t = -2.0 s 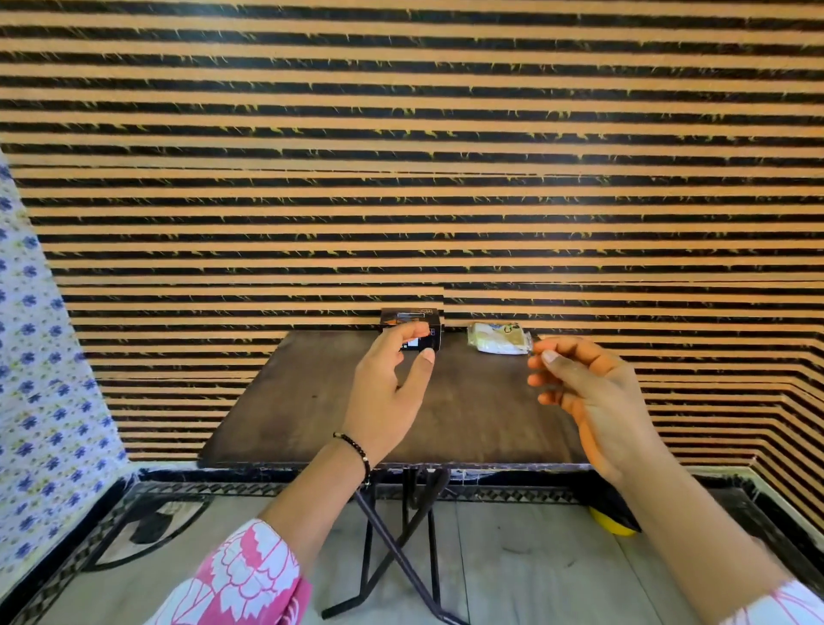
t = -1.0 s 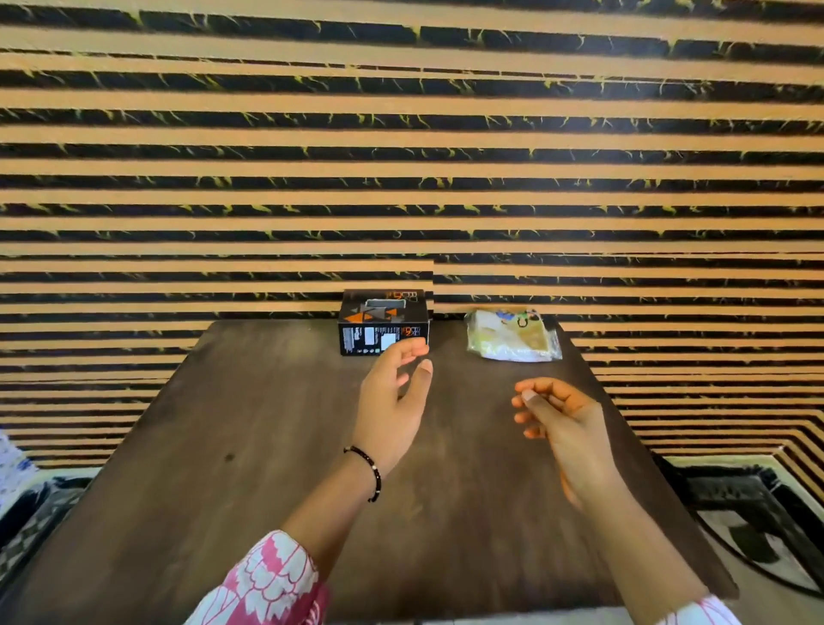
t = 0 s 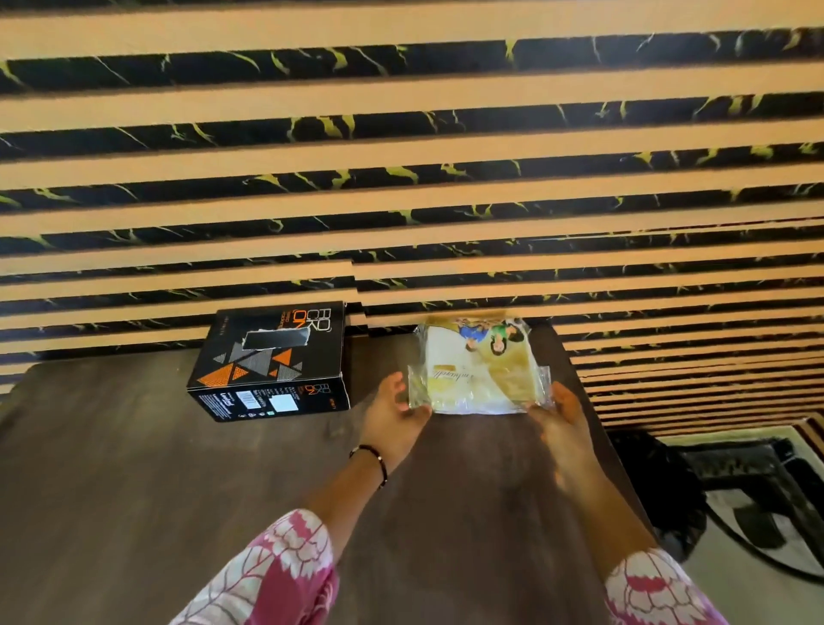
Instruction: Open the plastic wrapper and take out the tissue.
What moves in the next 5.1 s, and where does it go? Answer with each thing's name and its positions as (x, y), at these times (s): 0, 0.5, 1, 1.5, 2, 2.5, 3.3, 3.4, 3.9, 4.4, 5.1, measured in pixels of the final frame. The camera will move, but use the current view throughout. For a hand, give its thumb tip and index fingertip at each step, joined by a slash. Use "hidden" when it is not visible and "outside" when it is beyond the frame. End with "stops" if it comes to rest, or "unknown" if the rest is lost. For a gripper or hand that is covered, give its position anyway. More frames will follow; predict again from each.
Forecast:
clear and gold printed plastic wrapper: (478, 367) (464, 415) (395, 584) (381, 620) (388, 590) (388, 575) (390, 620) (391, 622) outside outside outside
stack of white tissues with orange border: (478, 370) (460, 421) (380, 605) outside (378, 621) (382, 597) outside outside outside outside outside
left hand: (429, 409)/(403, 376) (404, 466)/(390, 430) outside outside/(325, 618) outside/(360, 559) outside/(354, 555) outside outside outside outside outside
right hand: (516, 406)/(540, 384) (502, 476)/(523, 452) outside outside (390, 620)/(422, 571) (412, 599)/(408, 576) outside outside outside outside outside

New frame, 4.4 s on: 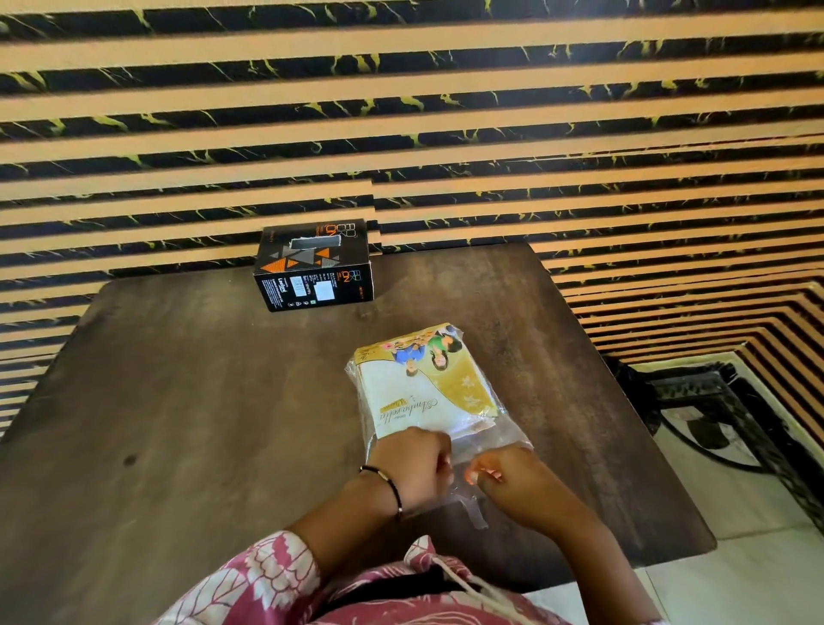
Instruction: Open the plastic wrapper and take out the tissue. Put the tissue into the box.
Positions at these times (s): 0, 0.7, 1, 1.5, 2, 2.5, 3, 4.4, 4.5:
clear and gold printed plastic wrapper: (429, 408) (416, 386) (434, 429) (441, 427) (430, 428) (427, 430) (387, 431) (245, 432) (196, 450)
stack of white tissues with orange border: (424, 393) (408, 383) (424, 416) (429, 415) (419, 425) (433, 427) (493, 409) (533, 390) (533, 390)
left hand: (451, 458)/(445, 459) (482, 417)/(485, 424) (471, 385)/(462, 392) (372, 394)/(363, 384) (345, 409)/(341, 420) (386, 399)/(378, 356) (362, 425)/(348, 389) (225, 481)/(217, 437) (176, 497)/(168, 452)
right hand: (473, 471)/(467, 485) (466, 432)/(459, 418) (476, 428)/(463, 425) (456, 420)/(442, 414) (437, 444)/(436, 419) (468, 426)/(456, 431) (521, 419)/(516, 398) (263, 488)/(272, 442) (210, 507)/(224, 461)

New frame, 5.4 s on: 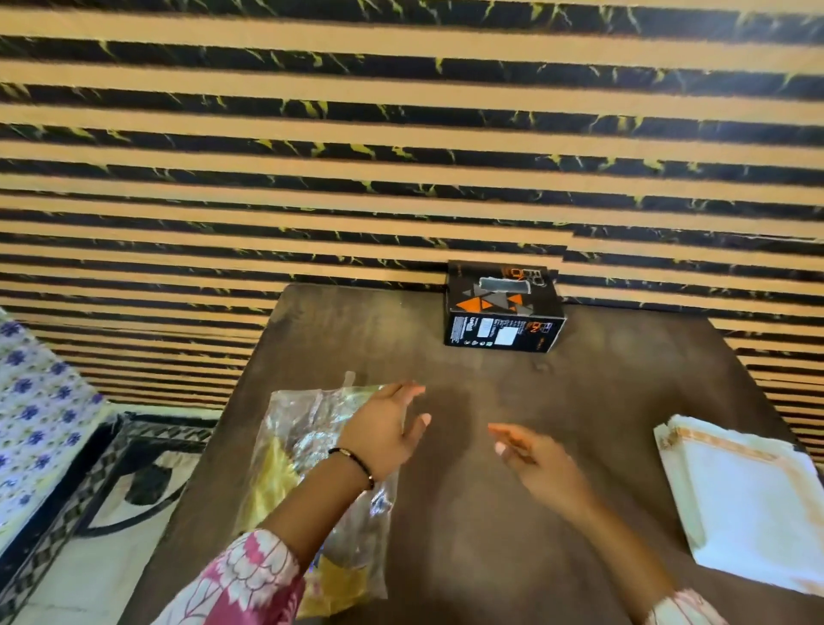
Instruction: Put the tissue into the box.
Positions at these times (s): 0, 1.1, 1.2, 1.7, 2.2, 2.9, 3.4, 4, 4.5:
black cardboard box with orange triangles: (503, 307) (524, 374) (528, 412) (538, 457) (542, 484) (541, 485) (532, 485) stops
left hand: (430, 412)/(424, 383) (496, 416)/(466, 374) (509, 452)/(456, 407) (542, 494)/(504, 421) (628, 498)/(587, 422) (627, 489)/(586, 422) (623, 492)/(571, 418) (611, 483)/(571, 416) (633, 553)/(580, 429)
right hand: (496, 445)/(484, 424) (597, 419)/(586, 397) (619, 455)/(608, 439) (614, 500)/(619, 462) (622, 471)/(623, 426) (641, 442)/(632, 439) (619, 483)/(628, 447) (639, 526)/(611, 516) (629, 579)/(581, 552)

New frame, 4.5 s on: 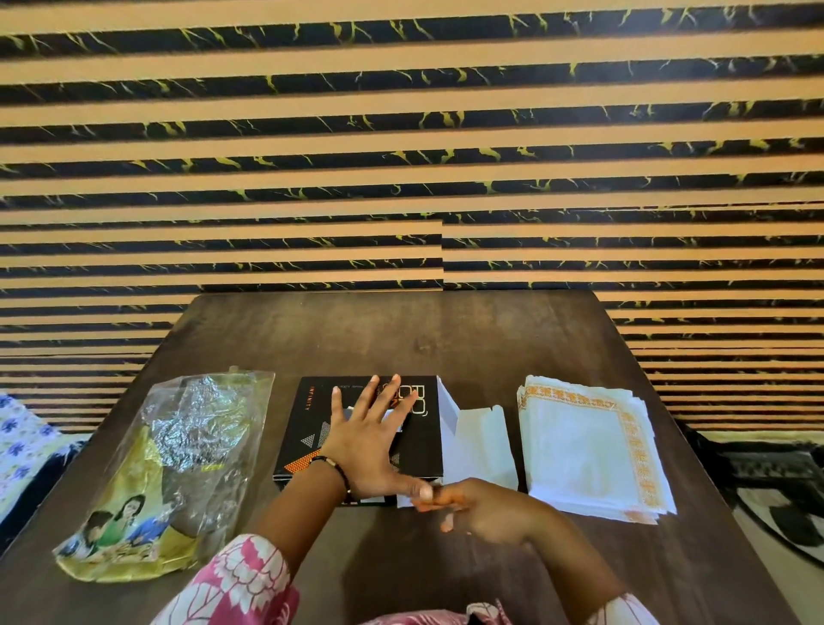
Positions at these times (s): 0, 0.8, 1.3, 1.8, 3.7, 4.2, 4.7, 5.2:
stack of white tissues with orange border: (592, 446) (592, 446) (592, 446) (592, 446) (468, 450) (491, 435) (528, 464) (509, 460)
black cardboard box with orange triangles: (363, 438) (363, 435) (366, 437) (363, 435) (344, 438) (344, 438) (356, 444) (358, 446)
left hand: (436, 485)/(415, 385) (433, 485)/(417, 386) (437, 492)/(420, 388) (437, 467)/(418, 387) unknown
right hand: (448, 515)/(414, 497) (435, 399)/(426, 367) (468, 386)/(466, 359) (530, 506)/(558, 424) (504, 417)/(484, 415) (517, 450)/(503, 431) (558, 467)/(560, 449) (525, 457)/(517, 433)

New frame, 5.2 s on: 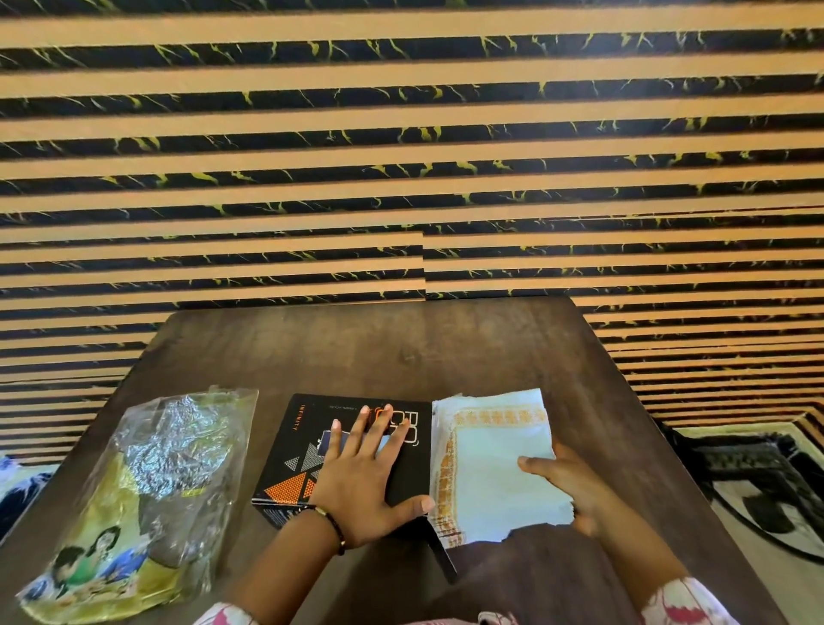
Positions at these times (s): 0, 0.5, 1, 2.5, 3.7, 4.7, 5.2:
stack of white tissues with orange border: (497, 466) (495, 461) (490, 479) (474, 469) hidden hidden (378, 467)
black cardboard box with orange triangles: (348, 461) (345, 459) (345, 458) (347, 460) (347, 465) (372, 477) (377, 474)
left hand: (433, 499)/(405, 412) (431, 492)/(403, 409) (432, 492)/(405, 410) (432, 494)/(405, 411) (433, 499)/(406, 416) (330, 443)/(316, 409) (333, 443)/(321, 412)
right hand: (513, 462)/(504, 438) (510, 454)/(503, 425) (499, 470)/(505, 444) (487, 438)/(503, 421) (428, 492)/(410, 481) unknown

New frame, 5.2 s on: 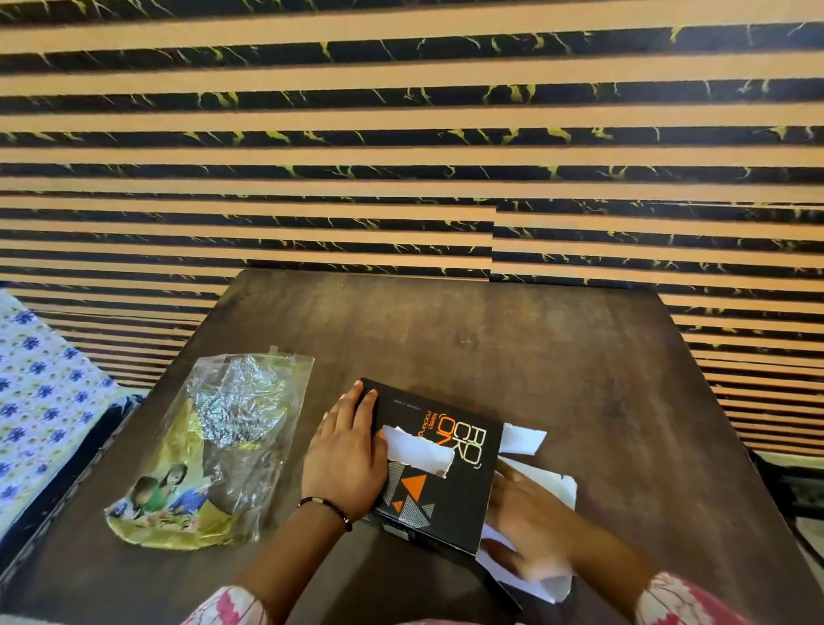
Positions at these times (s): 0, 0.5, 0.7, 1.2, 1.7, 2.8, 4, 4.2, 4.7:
stack of white tissues with orange border: (422, 452) (422, 452) (507, 503) (501, 512) (500, 502) (418, 445) (400, 444) stops
black cardboard box with orange triangles: (422, 468) (422, 469) (420, 466) (419, 468) (421, 464) (412, 458) (400, 464) stops
left hand: (381, 428)/(371, 391) (381, 428)/(371, 391) (382, 427)/(371, 389) (379, 428)/(369, 391) (382, 429)/(371, 391) (378, 423)/(362, 389) (511, 495)/(518, 422) (513, 486)/(517, 420) (495, 436)/(486, 389)
right hand: (486, 536)/(460, 486) (454, 513)/(426, 502) (495, 551)/(473, 527) (477, 525)/(455, 487) (477, 524)/(460, 518) (465, 501)/(448, 468) (555, 500)/(541, 464) (559, 480)/(553, 471) (493, 456)/(491, 419)

